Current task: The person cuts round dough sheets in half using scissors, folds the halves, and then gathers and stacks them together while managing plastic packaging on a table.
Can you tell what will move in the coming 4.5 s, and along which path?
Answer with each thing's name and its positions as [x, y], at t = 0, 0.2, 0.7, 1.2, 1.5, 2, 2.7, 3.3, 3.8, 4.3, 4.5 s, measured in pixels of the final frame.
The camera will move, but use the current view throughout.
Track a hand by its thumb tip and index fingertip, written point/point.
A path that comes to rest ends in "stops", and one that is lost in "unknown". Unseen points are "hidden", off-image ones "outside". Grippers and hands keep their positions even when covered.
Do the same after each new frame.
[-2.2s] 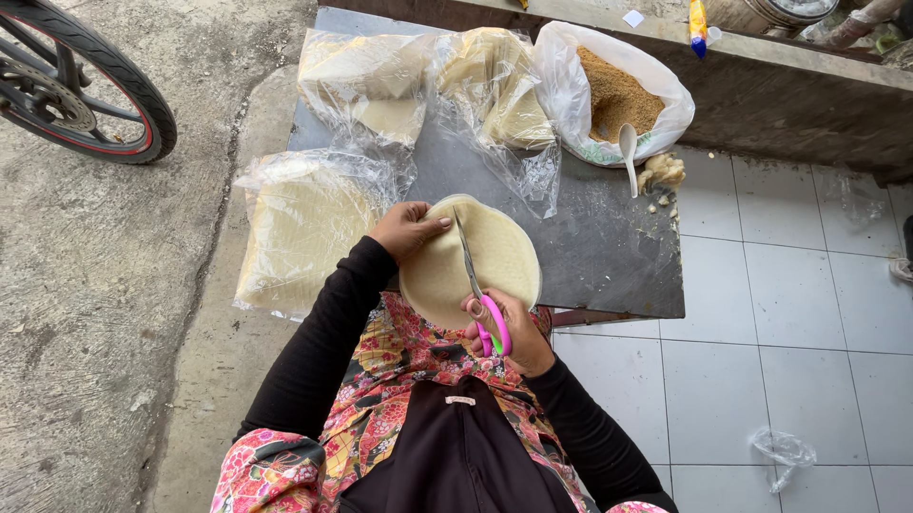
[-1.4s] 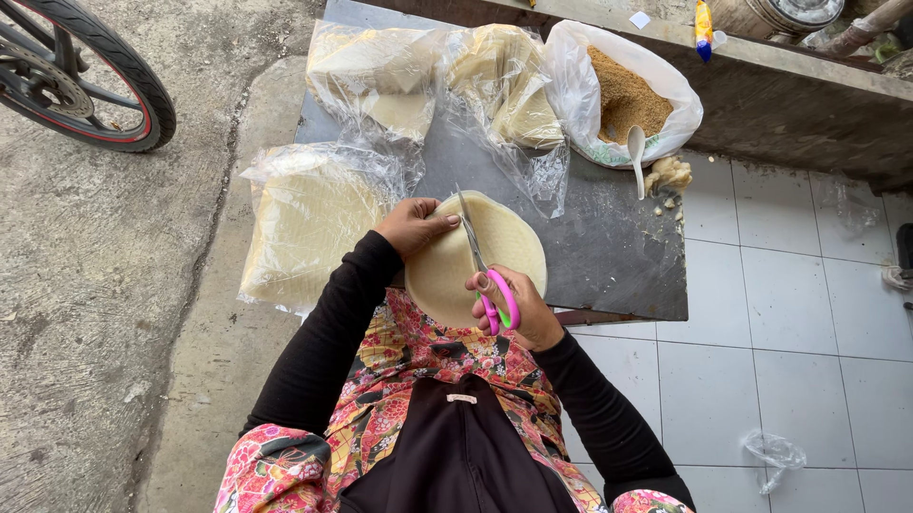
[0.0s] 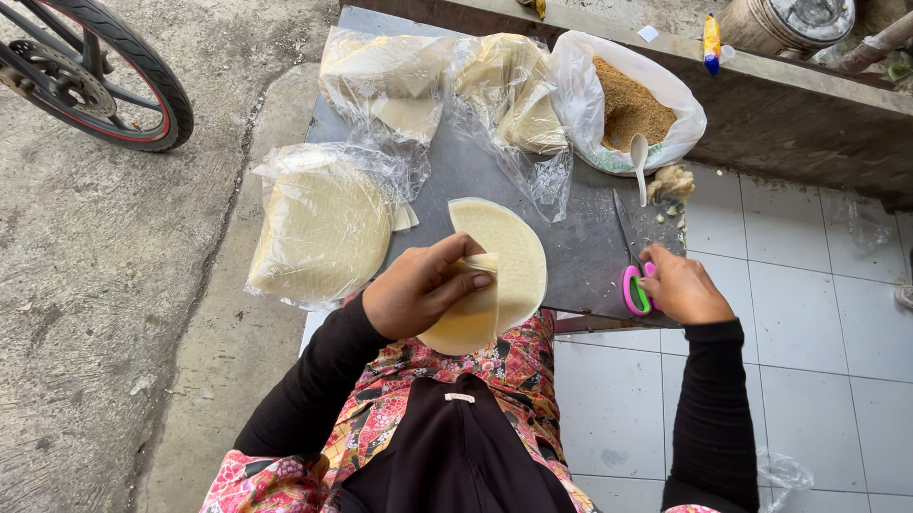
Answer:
stack of dough sheets: [465, 302] [485, 303] [535, 315] [500, 268] [496, 264] [496, 267] [495, 262] [499, 256] [505, 293] [521, 315] [543, 317]
left hand: [482, 281]/[479, 269] [510, 290]/[508, 274] [479, 316]/[479, 317] [507, 329]/[512, 328] [500, 323]/[500, 326] [488, 325]/[485, 331] [436, 253]/[424, 246] [444, 249]/[436, 224] [464, 324]/[465, 311] [456, 323]/[457, 313] [487, 341]/[485, 332]
right hand: [635, 278]/[645, 254] [558, 346]/[571, 263] [586, 293]/[586, 284] [475, 228]/[474, 210] [471, 225]/[470, 205] [470, 231]/[476, 200] [538, 238]/[553, 211] [552, 236]/[566, 211] [554, 297]/[570, 282] [575, 323]/[584, 307] [603, 318]/[609, 301]

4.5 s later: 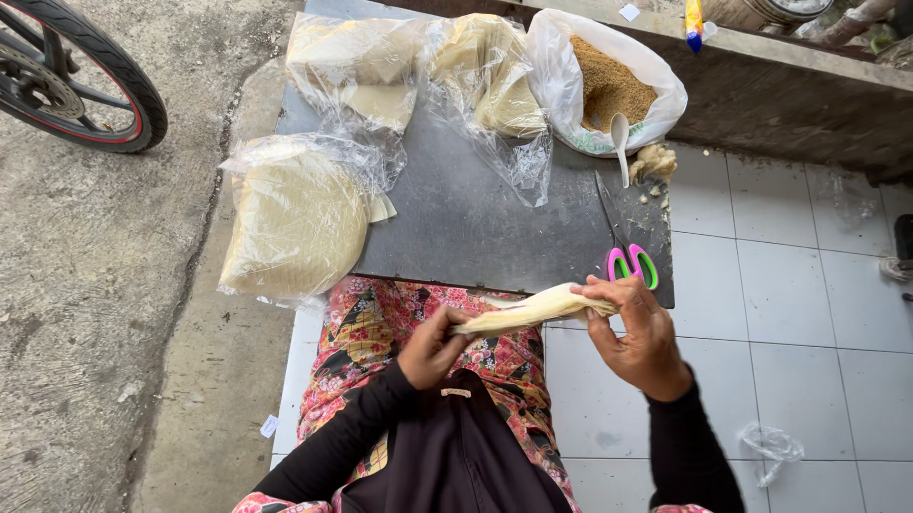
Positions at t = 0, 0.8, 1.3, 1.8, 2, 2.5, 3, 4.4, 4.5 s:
pink and green scissors: [621, 245] [621, 245] [621, 245] [621, 245] [621, 245] [621, 245] [615, 234] [585, 354] [583, 351]
stack of dough sheets: [528, 309] [559, 339] [560, 343] [562, 337] [537, 311] [500, 241] [499, 248] stops
left hand: [474, 336]/[472, 327] [512, 361]/[511, 352] [512, 349]/[514, 339] [475, 328]/[478, 314] [462, 303]/[463, 289] [450, 212]/[439, 209] [447, 220]/[446, 210] [480, 287]/[484, 269] [480, 287]/[483, 270]
right hand: [588, 309]/[592, 291] [603, 370]/[596, 362] [604, 382]/[602, 374] [629, 351]/[642, 327] [606, 315]/[605, 285] [556, 229]/[551, 206] [609, 261]/[617, 240] [570, 397]/[586, 374] [568, 396]/[584, 372]

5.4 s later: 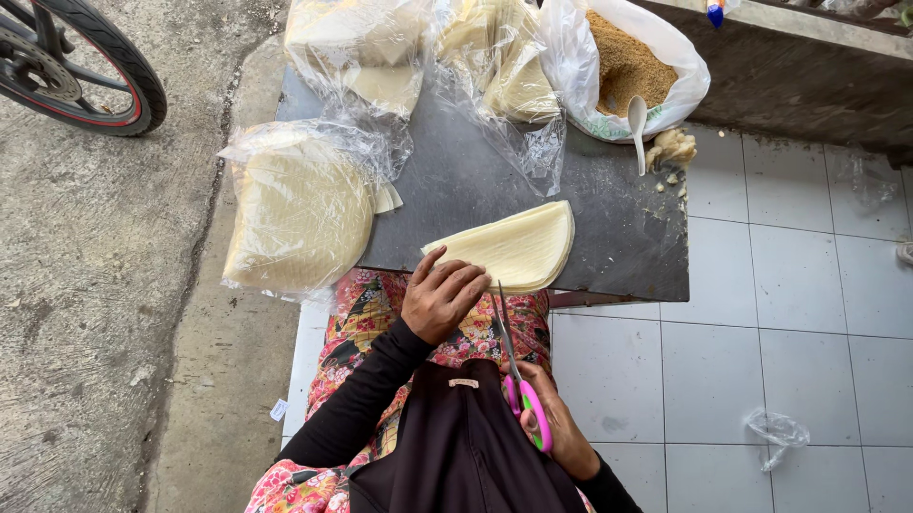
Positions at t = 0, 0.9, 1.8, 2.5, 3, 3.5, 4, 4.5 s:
pink and green scissors: [515, 373] [505, 348] [505, 351] [501, 346] [502, 344] [506, 343] [510, 341] [517, 339]
left hand: [477, 286]/[487, 274] [483, 295]/[491, 283] [470, 283]/[471, 281] [470, 282]/[472, 279] [467, 297]/[456, 319] [487, 253]/[451, 230] [481, 241]/[462, 218] [487, 246]/[468, 234]
right hand: [522, 409]/[507, 367] [505, 372]/[492, 337] [506, 366]/[494, 348] [501, 358]/[485, 348] [496, 355]/[487, 347] [502, 353]/[489, 344] [508, 353]/[493, 342] [516, 351]/[499, 341]

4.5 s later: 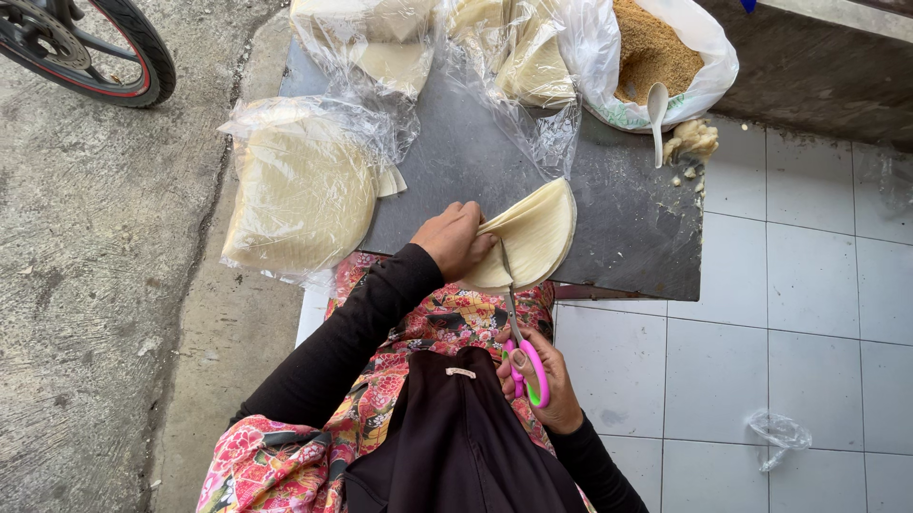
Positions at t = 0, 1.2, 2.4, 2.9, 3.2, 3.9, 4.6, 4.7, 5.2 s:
pink and green scissors: [518, 338] [515, 342] [509, 328] [509, 331] [509, 312] [507, 308] [508, 305] [509, 306] [501, 327]
stack of dough sheets: [522, 239] [500, 244] [501, 246] [502, 245] [499, 244] [499, 238] [499, 237] [497, 235] [510, 220]
left hand: [492, 240]/[474, 227] [469, 272]/[460, 254] [479, 253]/[476, 247] [474, 243]/[471, 249] [474, 244]/[472, 249] [471, 243]/[470, 243] [471, 243]/[472, 243] [470, 242]/[471, 242] [437, 223]/[433, 217]
right hand: [517, 349]/[500, 337] [514, 358]/[501, 345] [510, 342]/[490, 328] [502, 345]/[496, 330] [510, 325]/[491, 315] [503, 317]/[487, 310] [490, 313]/[488, 308] [489, 312]/[488, 309] [490, 344]/[485, 334]

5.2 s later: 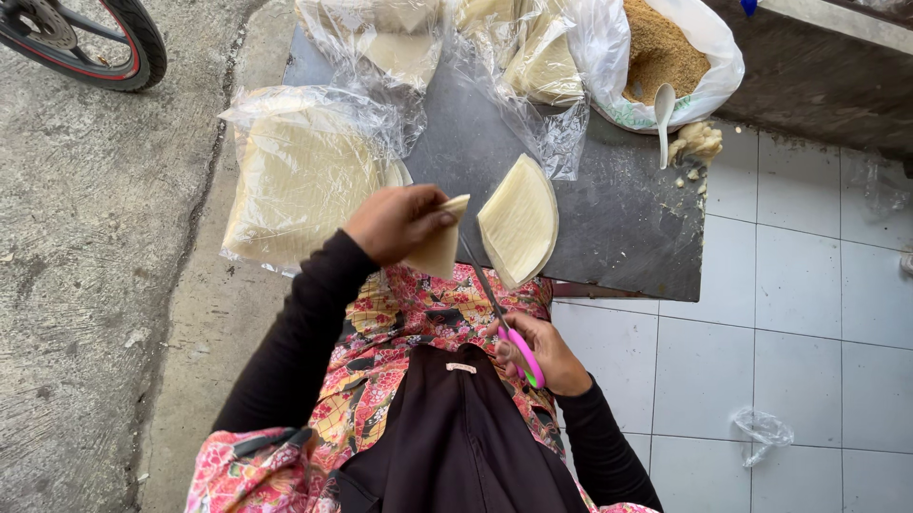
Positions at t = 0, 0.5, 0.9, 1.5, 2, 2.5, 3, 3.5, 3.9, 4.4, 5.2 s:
pink and green scissors: [506, 328] [590, 347] [610, 339] [552, 369] [519, 362] [519, 332] [515, 343] [523, 345] [517, 341] [519, 327] [517, 317]
stack of dough sheets: [519, 221] [519, 221] [526, 224] [503, 241] [499, 243] [498, 248] stops
wedge of dough sheets: [437, 239] [413, 193] stops
left hand: [448, 221]/[443, 215] [506, 302]/[521, 239] [509, 285]/[529, 267] [443, 268]/[457, 254] [441, 256]/[459, 242] [439, 261]/[458, 256] [468, 229]/[445, 208] [491, 244]/[485, 242] [490, 238]/[486, 239] stops
right hand: [496, 345]/[490, 334] [602, 390]/[549, 343] [622, 364]/[573, 324] [550, 384]/[524, 355] [520, 382]/[497, 362] [520, 346]/[498, 333] [505, 356]/[495, 339] [504, 357]/[504, 338] [502, 354]/[498, 337] [511, 340]/[498, 329] [507, 330]/[496, 315]

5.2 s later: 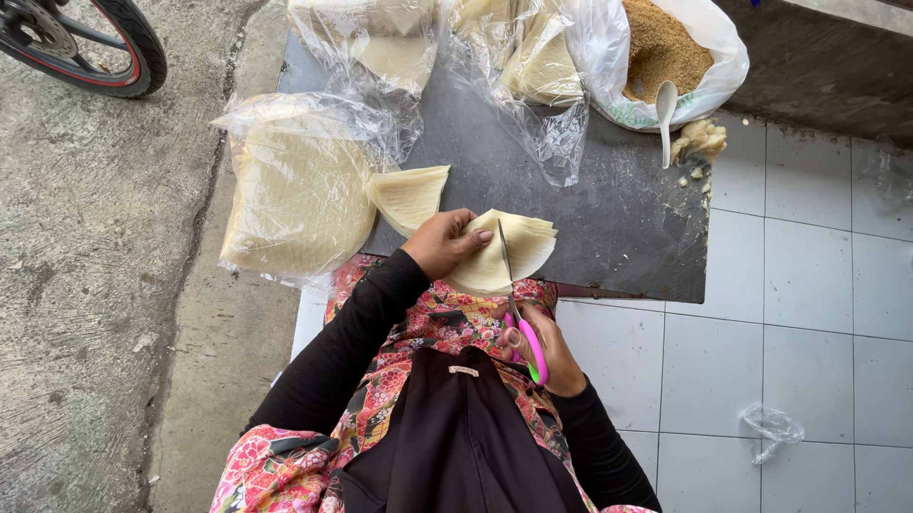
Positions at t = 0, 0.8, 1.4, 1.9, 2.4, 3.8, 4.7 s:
pink and green scissors: [518, 319] [516, 309] [511, 306] [509, 297] [528, 318] [652, 234] [652, 234]
stack of dough sheets: [502, 252] [504, 251] [504, 247] [506, 251] [519, 244] [508, 250] [499, 256]
wedge of dough sheets: [408, 195] [408, 195] [408, 195] [408, 195] [408, 195] [386, 192] [459, 212]
left hand: [489, 235]/[485, 237] [490, 231]/[483, 239] [490, 228]/[487, 236] [491, 231]/[489, 239] [463, 244]/[467, 251] [463, 205]/[445, 176] [450, 220]/[437, 200]
right hand: [508, 332]/[497, 316] [509, 319]/[493, 306] [499, 313]/[493, 309] [497, 299]/[493, 301] [523, 331]/[520, 305] [504, 263]/[527, 210] [499, 268]/[505, 232]

